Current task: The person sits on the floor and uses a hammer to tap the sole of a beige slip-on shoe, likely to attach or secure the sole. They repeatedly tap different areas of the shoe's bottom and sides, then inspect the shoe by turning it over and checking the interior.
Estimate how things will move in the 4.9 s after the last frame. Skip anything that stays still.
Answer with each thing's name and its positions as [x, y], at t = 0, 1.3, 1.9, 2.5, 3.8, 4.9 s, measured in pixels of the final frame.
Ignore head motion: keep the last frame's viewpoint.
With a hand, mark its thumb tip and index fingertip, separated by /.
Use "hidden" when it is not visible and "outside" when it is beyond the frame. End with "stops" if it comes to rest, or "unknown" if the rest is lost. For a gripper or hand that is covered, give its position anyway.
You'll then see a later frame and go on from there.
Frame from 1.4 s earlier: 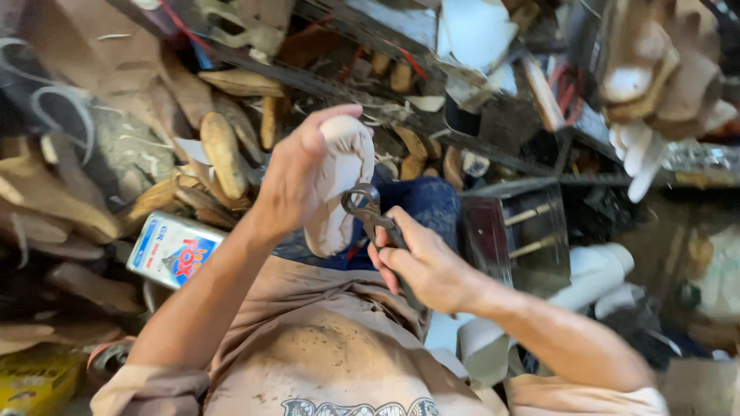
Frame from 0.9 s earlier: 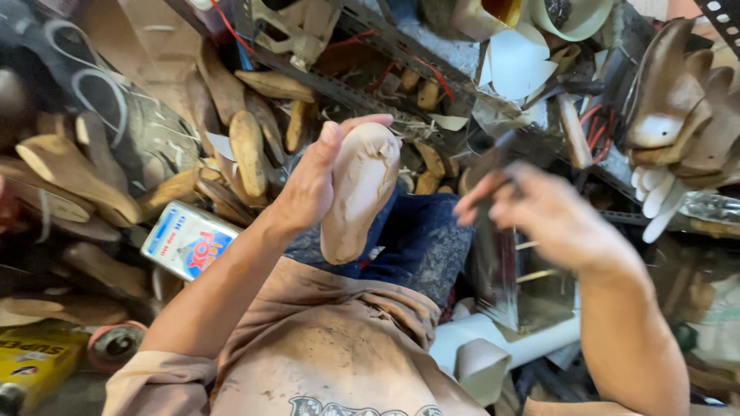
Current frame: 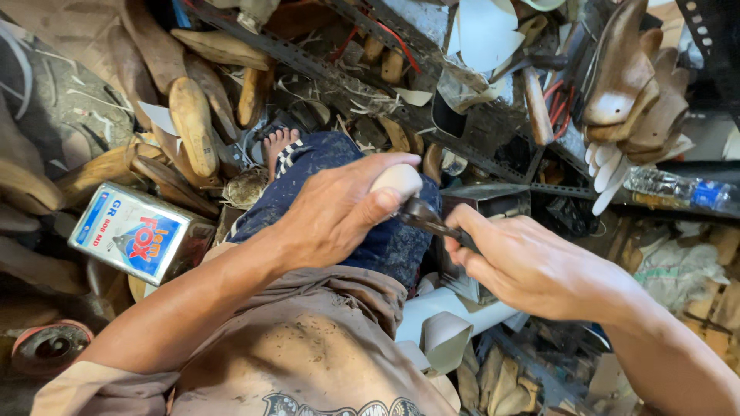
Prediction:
beige slip-on shoe on a wooden last: [391, 188] [382, 236] [370, 215] [382, 216] [409, 224] [400, 243]
dark metal pincers: [437, 224] [386, 323] stops
cobbler's hammer with wooden handle: [533, 92] [533, 92] [576, 129] [526, 260] [487, 237] [493, 286]
left hand: [392, 199]/[416, 167] [393, 264]/[421, 203] [428, 239]/[408, 206] [435, 240]/[415, 216] [447, 252]/[434, 224] [422, 273]/[418, 243]
right hand: [458, 261]/[459, 258] [443, 259]/[436, 251] [562, 139]/[566, 124] [493, 264]/[482, 254] [477, 239]/[471, 253] [489, 295]/[477, 299]

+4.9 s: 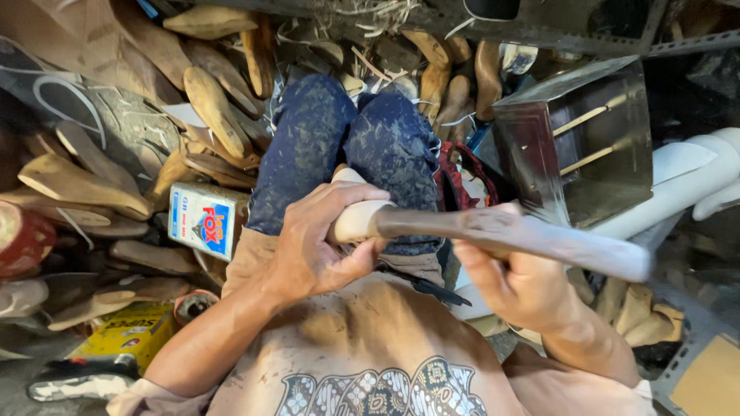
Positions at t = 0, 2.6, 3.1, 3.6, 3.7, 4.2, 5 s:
beige slip-on shoe on a wooden last: hidden hidden hidden hidden outside [391, 277] [372, 275]
cobbler's hammer with wooden handle: [503, 237] outside stops

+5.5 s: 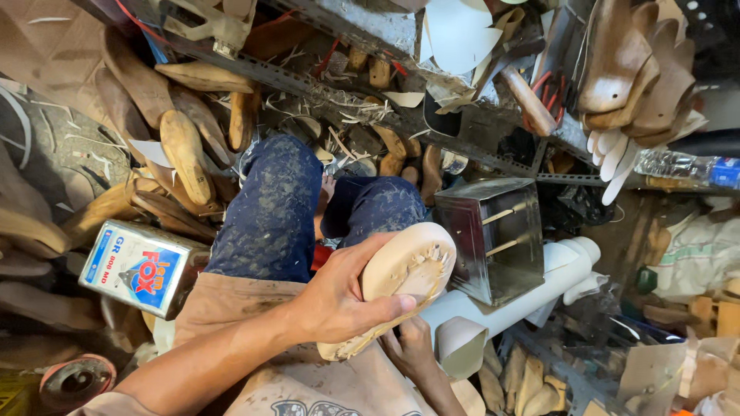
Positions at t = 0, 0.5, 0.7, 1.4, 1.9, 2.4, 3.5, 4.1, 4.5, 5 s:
beige slip-on shoe on a wooden last: [393, 287] [387, 272] [396, 288] [376, 307] [367, 280] [351, 240] [349, 253] [358, 249] stops
dark metal pincers: hidden [467, 304] [455, 340] [452, 328] [417, 338] [385, 350] stops
cobbler's hammer with wooden handle: [520, 90] [520, 90] [520, 90] [520, 90] [520, 90] [521, 100] [433, 248] [412, 317] [469, 273] [466, 243]
left hand: [411, 308]/[419, 249] [405, 302]/[414, 240] [407, 326]/[418, 259] [390, 345]/[415, 285] [380, 320]/[392, 252] [353, 289]/[362, 242] [375, 282]/[365, 257] [382, 275]/[365, 246] stops
right hand: [382, 330]/[390, 329] [458, 330]/[472, 325] [471, 374]/[463, 370] [464, 365]/[469, 373] [423, 375]/[418, 364] [494, 103]/[521, 84] [417, 261]/[432, 267] [401, 317]/[398, 316] [454, 276]/[452, 270] [453, 252]/[458, 251]

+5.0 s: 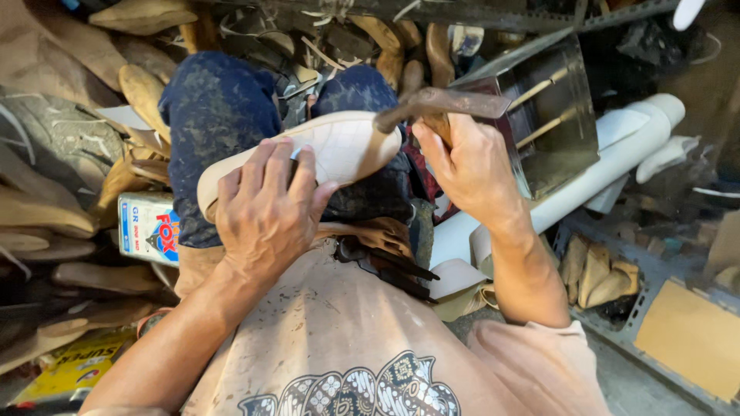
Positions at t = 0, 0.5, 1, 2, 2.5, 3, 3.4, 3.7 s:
beige slip-on shoe on a wooden last: [303, 159] [304, 155] [307, 149] [294, 188] [284, 201] [285, 220] [283, 192] [271, 168]
cobbler's hammer with wooden handle: [437, 119] [457, 167] outside outside stops
left hand: [339, 187]/[309, 157] [333, 182]/[303, 151] [304, 195]/[300, 161] [219, 175]/[294, 144] [217, 186]/[288, 158] [241, 189]/[311, 171] [236, 162]/[302, 146] [225, 146]/[285, 133]
right hand: [427, 136]/[440, 136] [453, 175]/[448, 191] outside [335, 262]/[345, 197] [323, 254]/[324, 200] [389, 209]/[383, 185] [381, 213]/[372, 192] [383, 216]/[374, 195]

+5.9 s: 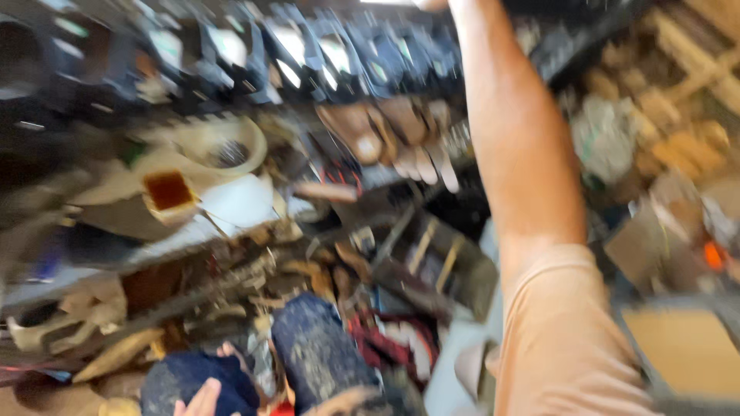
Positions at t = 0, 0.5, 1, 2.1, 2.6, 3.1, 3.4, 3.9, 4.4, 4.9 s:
loose beige shoe upper: [483, 346] [483, 346] [484, 345] outside outside outside outside outside stops

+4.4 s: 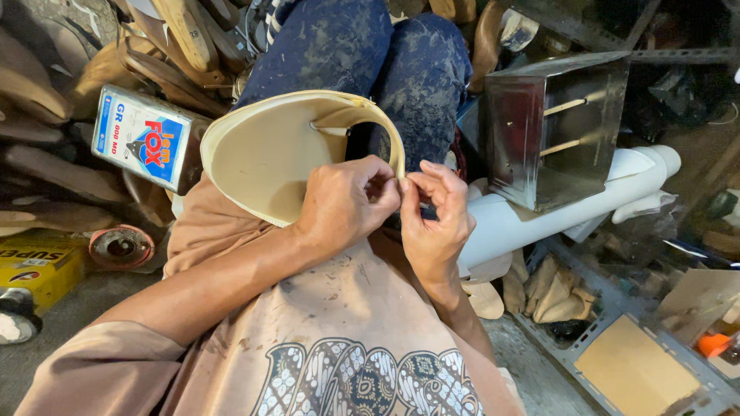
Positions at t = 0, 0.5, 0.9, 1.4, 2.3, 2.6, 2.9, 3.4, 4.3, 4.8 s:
left hand: [393, 190]/[393, 191] [385, 188]/[388, 190] [396, 185]/[399, 184] [390, 183]/[390, 186] [402, 175]/[405, 168] [400, 173]/[406, 164] [403, 176]/[405, 170] [401, 182]/[403, 180] [398, 185]/[401, 189] [404, 186]/[406, 187]
right hand: [412, 186]/[429, 171] [412, 184]/[436, 176] [417, 183]/[438, 172] [422, 181]/[446, 169] [426, 174]/[430, 160] [425, 176]/[420, 176] [422, 179]/[418, 175] [423, 177]/[418, 175] [426, 182]/[421, 183] [424, 186]/[422, 185]

